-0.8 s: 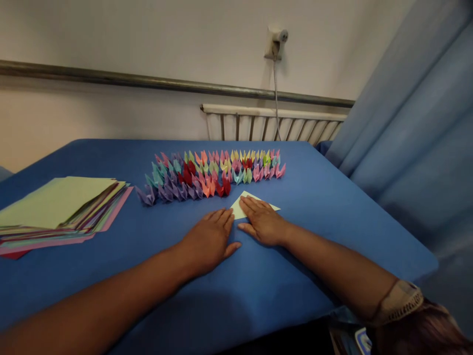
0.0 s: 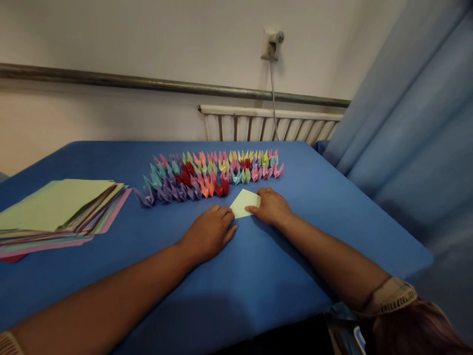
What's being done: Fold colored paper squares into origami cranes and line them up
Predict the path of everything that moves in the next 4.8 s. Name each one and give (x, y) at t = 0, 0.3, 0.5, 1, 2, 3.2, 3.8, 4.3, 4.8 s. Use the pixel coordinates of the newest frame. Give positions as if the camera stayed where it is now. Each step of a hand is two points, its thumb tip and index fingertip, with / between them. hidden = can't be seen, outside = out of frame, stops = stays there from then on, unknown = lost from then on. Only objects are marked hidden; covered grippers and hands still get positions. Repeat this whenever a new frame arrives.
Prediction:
pale green folded paper: (246, 204) (243, 204) (245, 204) (239, 207) (241, 211) (242, 211) (239, 213) (236, 209) (245, 211)
left hand: (239, 228)/(237, 222) (235, 227)/(237, 222) (233, 226)/(235, 222) (230, 212)/(229, 203) (231, 216)/(232, 213) (247, 248)/(243, 216) (236, 250)/(219, 223) (250, 256)/(247, 219) (245, 255)/(239, 218)
right hand: (247, 207)/(257, 196) (247, 207)/(250, 202) (249, 207)/(251, 198) (247, 208)/(248, 207) (247, 205)/(251, 212) (246, 205)/(249, 205) (246, 205)/(249, 204) (246, 209)/(242, 195) (277, 193)/(272, 190)

